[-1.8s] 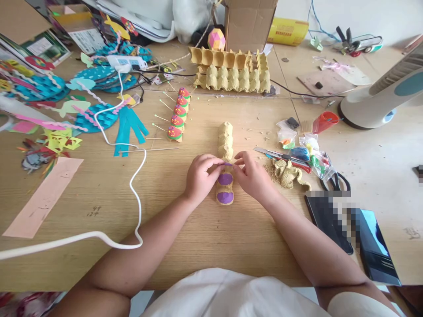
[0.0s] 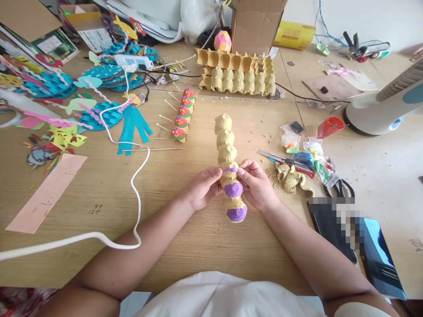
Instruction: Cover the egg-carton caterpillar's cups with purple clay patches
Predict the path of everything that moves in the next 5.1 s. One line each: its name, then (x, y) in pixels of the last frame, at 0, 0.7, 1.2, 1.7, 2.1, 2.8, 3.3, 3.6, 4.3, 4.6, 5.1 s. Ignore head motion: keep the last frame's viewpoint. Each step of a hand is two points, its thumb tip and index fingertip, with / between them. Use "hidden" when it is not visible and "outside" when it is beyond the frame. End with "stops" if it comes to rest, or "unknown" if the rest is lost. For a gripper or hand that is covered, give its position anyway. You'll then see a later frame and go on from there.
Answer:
right hand: (237, 169)/(243, 168) (240, 169)/(244, 169) (236, 171)/(240, 171) (237, 171)/(240, 168) (235, 172)/(240, 170) (234, 176)/(234, 180) stops

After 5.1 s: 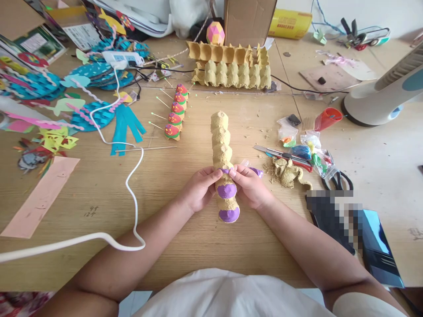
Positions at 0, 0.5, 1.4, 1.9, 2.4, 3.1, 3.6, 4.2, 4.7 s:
left hand: (223, 170)/(225, 172) (223, 171)/(229, 170) (226, 171)/(229, 173) (224, 170)/(228, 173) (226, 172)/(229, 175) (226, 174)/(226, 177) (221, 173)/(222, 181) (215, 167)/(226, 176) (219, 169)/(223, 178)

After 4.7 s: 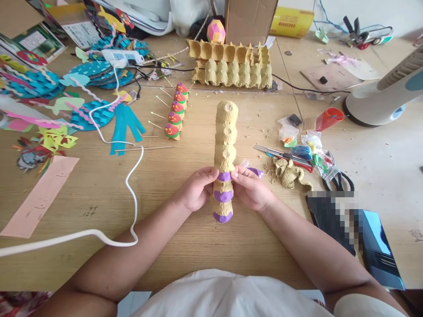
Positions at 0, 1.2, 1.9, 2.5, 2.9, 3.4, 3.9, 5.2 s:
purple clay piece: (224, 176) (226, 172) (226, 171) (226, 169) (225, 170) (224, 170) (225, 170) (226, 168)
left hand: (219, 170)/(223, 179) (224, 171)/(227, 174) (226, 176)/(221, 179) (225, 174)/(221, 176) (223, 172)/(223, 175) (227, 176)/(221, 177) (221, 170)/(222, 173) (222, 171)/(222, 171)

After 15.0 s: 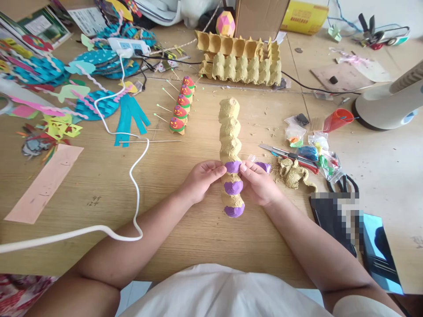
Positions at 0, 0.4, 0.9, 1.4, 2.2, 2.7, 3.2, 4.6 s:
purple clay piece: (233, 167) (230, 172) (230, 176) (229, 179) (231, 178) (230, 179) (229, 174) (231, 171)
left hand: (227, 168)/(227, 172) (227, 170)/(222, 176) (226, 169)/(224, 178) (226, 169)/(225, 179) (231, 174)/(232, 175) (230, 169)/(231, 174) (234, 173)/(227, 175) (226, 164)/(232, 171)
right hand: (239, 165)/(237, 172) (238, 170)/(234, 172) (238, 172)/(235, 175) (236, 174)/(234, 176) (233, 175)/(235, 176) (233, 172)/(235, 178) (241, 164)/(233, 173) (243, 163)/(234, 172)

